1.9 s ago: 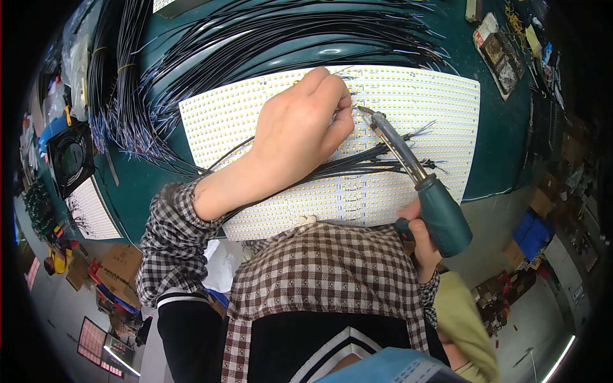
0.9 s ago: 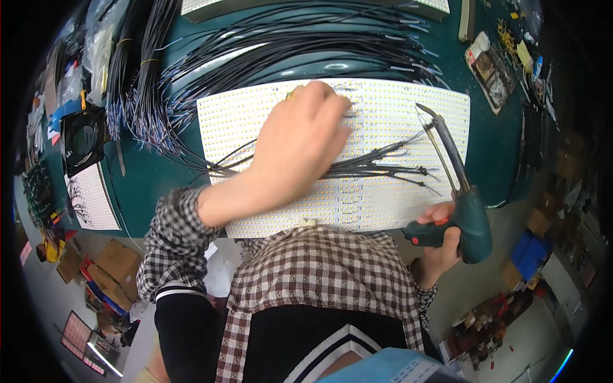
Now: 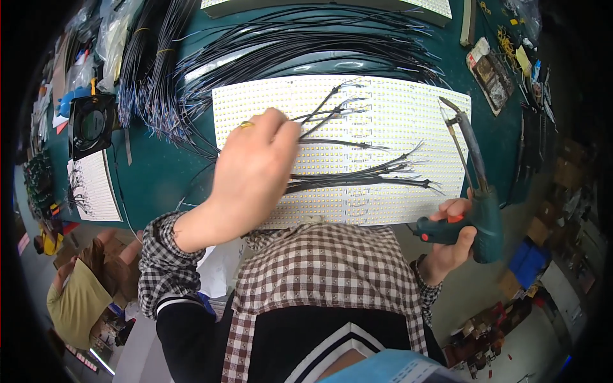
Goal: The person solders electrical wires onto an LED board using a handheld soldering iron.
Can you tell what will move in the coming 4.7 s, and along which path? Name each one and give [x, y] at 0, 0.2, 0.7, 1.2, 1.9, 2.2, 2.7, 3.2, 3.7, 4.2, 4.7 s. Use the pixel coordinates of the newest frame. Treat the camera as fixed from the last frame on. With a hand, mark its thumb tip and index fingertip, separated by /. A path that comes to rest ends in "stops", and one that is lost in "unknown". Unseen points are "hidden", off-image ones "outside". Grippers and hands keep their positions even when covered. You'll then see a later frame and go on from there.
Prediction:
green soldering gun: [483, 203] [481, 202] [473, 196] [457, 200] [433, 205] [430, 205] [427, 205] [435, 204] [440, 200] [437, 201] [431, 202]
black two-core cable: [299, 142] [288, 144] [266, 148] [269, 143] stops
left hand: [286, 149]/[288, 138] [371, 154]/[371, 141] [346, 132]/[346, 125] [350, 129]/[347, 124] [347, 133]/[345, 125] unknown
right hand: [474, 235]/[470, 186] [471, 232]/[462, 197] [465, 230]/[453, 197] [447, 232]/[438, 201] [417, 233]/[413, 220] [412, 233]/[411, 222] [400, 234]/[413, 210] [416, 231]/[412, 221] [424, 227]/[417, 203] [422, 230]/[415, 210] [414, 229]/[412, 219]

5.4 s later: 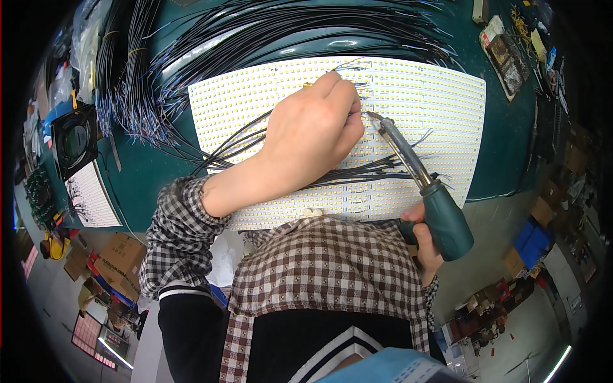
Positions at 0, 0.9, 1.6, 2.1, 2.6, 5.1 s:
green soldering gun: [435, 196] [458, 200] [487, 212] [489, 206] [486, 209] [429, 209]
black two-core cable: hidden hidden [267, 175] [299, 152] [282, 154] hidden
left hand: [348, 115]/[347, 109] [348, 120]/[346, 111] [351, 179]/[353, 172] [286, 157]/[294, 148] [376, 150]/[375, 140] unknown
right hand: [417, 224]/[415, 213] [438, 232]/[429, 213] [471, 244]/[462, 212] [475, 245]/[472, 183] [472, 246]/[460, 210] [405, 237]/[413, 214]

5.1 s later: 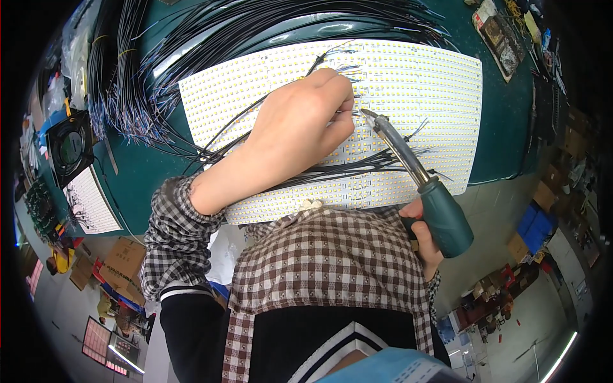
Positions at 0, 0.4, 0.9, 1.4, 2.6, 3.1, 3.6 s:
green soldering gun: [432, 193] [437, 194] [444, 193] [451, 192] [431, 192] [428, 191] [440, 194]
right hand: [409, 223]/[416, 200] [406, 225]/[420, 196] [424, 225]/[417, 199] [428, 224]/[427, 191] [404, 222]/[416, 196] [397, 222]/[419, 189] [422, 222]/[417, 202]

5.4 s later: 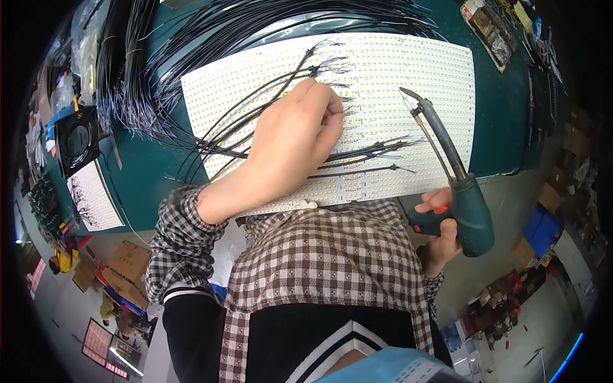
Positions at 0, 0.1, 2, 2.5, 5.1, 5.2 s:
green soldering gun: [465, 191] [464, 192] [431, 193] [439, 192] [431, 191] [435, 189]
black two-core cable: [249, 138] [250, 139] [247, 137] [250, 136] [256, 130] [256, 126]
right hand: [448, 227]/[440, 191] [447, 227]/[439, 191] [397, 224]/[418, 191] [411, 223]/[425, 187] [407, 220]/[412, 199] [417, 217]/[414, 202]

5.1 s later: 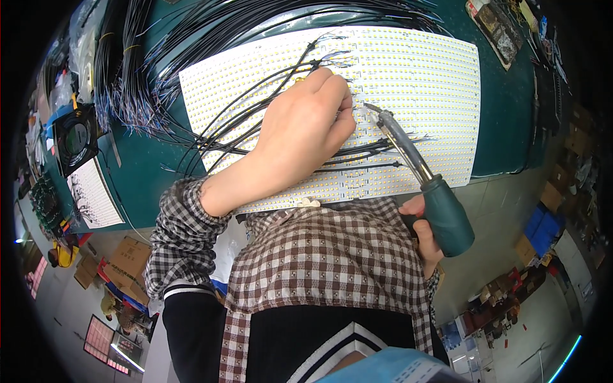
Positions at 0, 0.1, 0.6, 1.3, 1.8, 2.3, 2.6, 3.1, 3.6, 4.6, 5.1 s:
green soldering gun: [435, 191] [438, 189] [480, 169] [502, 184] [496, 198] [494, 198] [492, 202] [489, 200] [474, 204] [433, 210] [429, 208]
black two-core cable: hidden hidden hidden hidden [259, 173] [303, 134] [251, 161] [245, 164] [241, 158] [247, 152] [246, 153]
left hand: [344, 112]/[339, 107] [344, 110]/[340, 105] [351, 134]/[347, 122] [363, 181]/[362, 170] [351, 163]/[356, 155] [302, 140]/[304, 132] [346, 122]/[343, 111] [343, 136]/[341, 128] stops
right hand: [410, 220]/[415, 198] [420, 217]/[417, 201] [473, 193]/[459, 173] [497, 210]/[488, 178] [483, 238]/[480, 179] [481, 238]/[478, 176] [478, 243]/[476, 180] [475, 240]/[472, 181] [460, 243]/[451, 196] [404, 239]/[421, 208] [398, 238]/[420, 204]

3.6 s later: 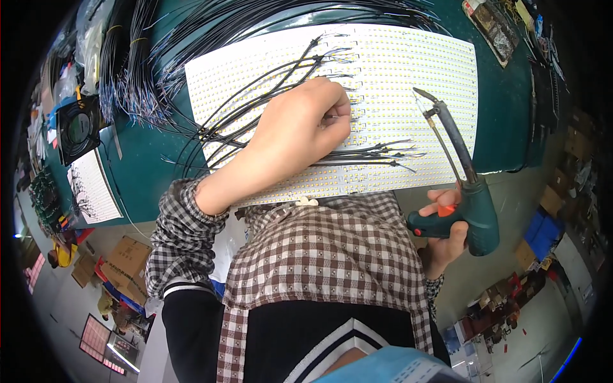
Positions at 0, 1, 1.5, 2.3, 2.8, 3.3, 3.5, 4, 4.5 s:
green soldering gun: [474, 191] [433, 199] [429, 197] [437, 199] [442, 198] [439, 201] [437, 201] [433, 199] [429, 198]
black two-core cable: [242, 146] [248, 141] [247, 141] [246, 142] [251, 142] stops
right hand: [462, 229]/[451, 185] [405, 228]/[422, 198] [399, 228]/[421, 194] [412, 229]/[423, 195] [427, 227]/[421, 195] [423, 228]/[416, 205] [420, 229]/[415, 208] [404, 229]/[422, 197] [397, 229]/[420, 193]

